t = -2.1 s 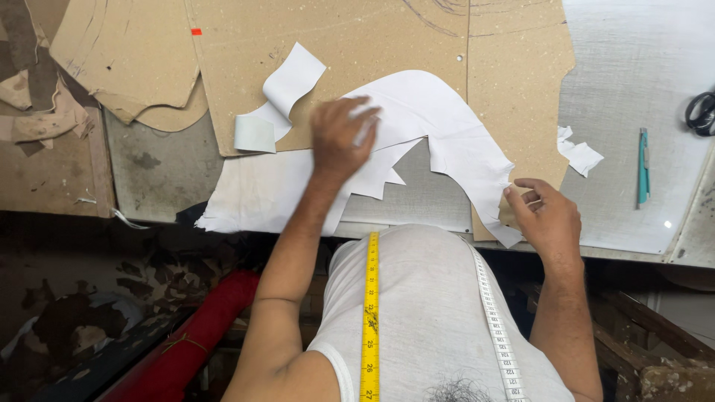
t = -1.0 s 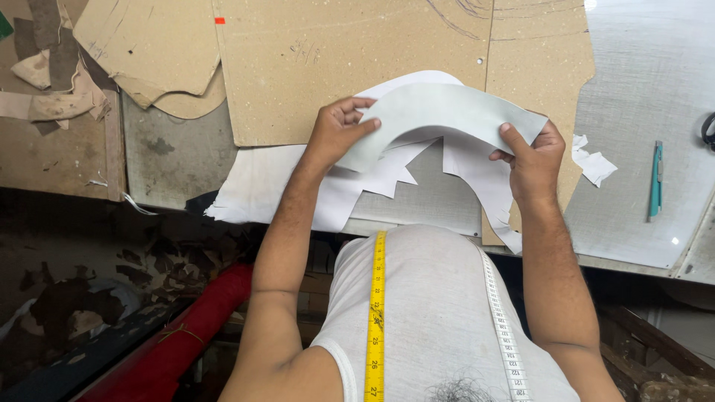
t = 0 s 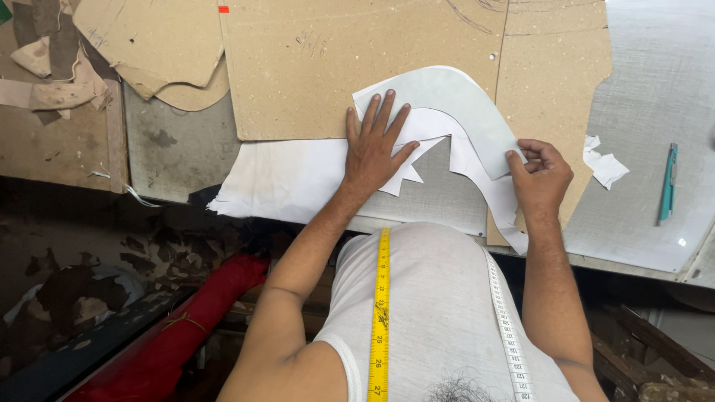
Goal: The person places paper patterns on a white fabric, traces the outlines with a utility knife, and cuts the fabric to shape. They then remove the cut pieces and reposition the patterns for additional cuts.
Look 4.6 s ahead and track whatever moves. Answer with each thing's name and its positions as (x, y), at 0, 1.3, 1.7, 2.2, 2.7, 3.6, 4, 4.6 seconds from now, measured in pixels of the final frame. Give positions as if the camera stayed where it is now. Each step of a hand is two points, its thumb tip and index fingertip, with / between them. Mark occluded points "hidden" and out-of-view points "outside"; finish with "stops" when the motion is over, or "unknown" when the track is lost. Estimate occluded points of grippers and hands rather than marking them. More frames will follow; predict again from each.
curved pale green pattern piece: (456, 93) (466, 157) (450, 105) (485, 127) (451, 126) (446, 85) (457, 83) (450, 88)
left hand: (417, 148)/(408, 109) (461, 147)/(467, 134) (384, 92)/(374, 67) (464, 176)/(461, 160) (401, 148)/(403, 127) (404, 141)/(393, 100) (422, 146)/(414, 101) (459, 155)/(456, 103)
right hand: (513, 155)/(521, 147) (481, 177)/(491, 156) (500, 139)/(518, 114) (482, 134)/(479, 117) (497, 133)/(493, 121) (504, 131)/(507, 122) (504, 145)/(507, 135) (481, 182)/(489, 165)

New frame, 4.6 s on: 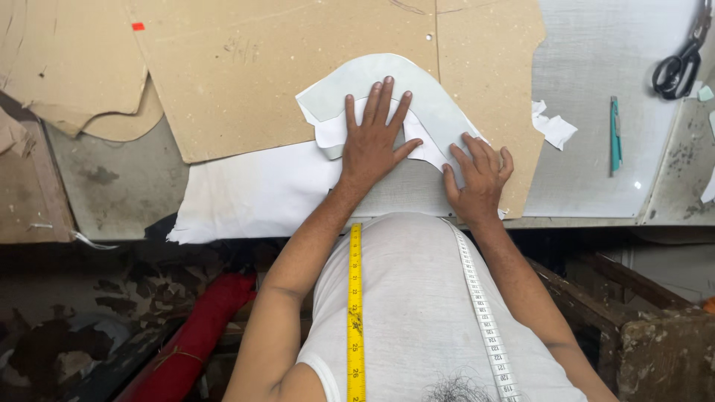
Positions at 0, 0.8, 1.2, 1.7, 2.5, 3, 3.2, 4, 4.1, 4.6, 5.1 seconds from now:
curved pale green pattern piece: (402, 78) (403, 78) (388, 68) stops
small pale green tailor's chalk: (705, 94) (705, 94) (705, 94) (705, 94) (572, 83) (305, 131) (298, 130) (315, 124) (316, 124) (347, 97) (409, 136)
left hand: (421, 146)/(408, 94) (426, 150)/(411, 96) (423, 151)/(411, 101) (426, 148)/(415, 101) (322, 136)/(304, 108) (323, 133)/(304, 107) (325, 132)/(305, 105) stops
right hand: (447, 169)/(452, 151) (447, 173)/(458, 150) (473, 174)/(483, 157) (688, 120)/(702, 106) (573, 91)/(583, 83) (325, 128)/(317, 122) (316, 127)/(309, 122) (337, 121)/(328, 119) (338, 120)/(329, 119) (367, 93)/(363, 90) (424, 140)/(420, 124)

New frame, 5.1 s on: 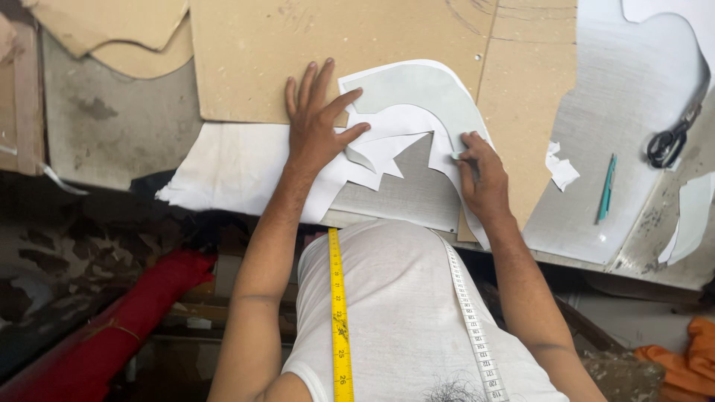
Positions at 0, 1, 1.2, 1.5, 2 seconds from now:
small pale green tailor's chalk: (456, 156) (429, 122) (396, 102) (396, 100) (454, 115)
left hand: (368, 130)/(360, 96) (406, 131)/(394, 82) (405, 133)/(392, 85) stops
right hand: (463, 162)/(466, 146) (437, 124)/(439, 121) (407, 109)/(407, 101) (407, 105)/(405, 99) (459, 118)/(462, 113)

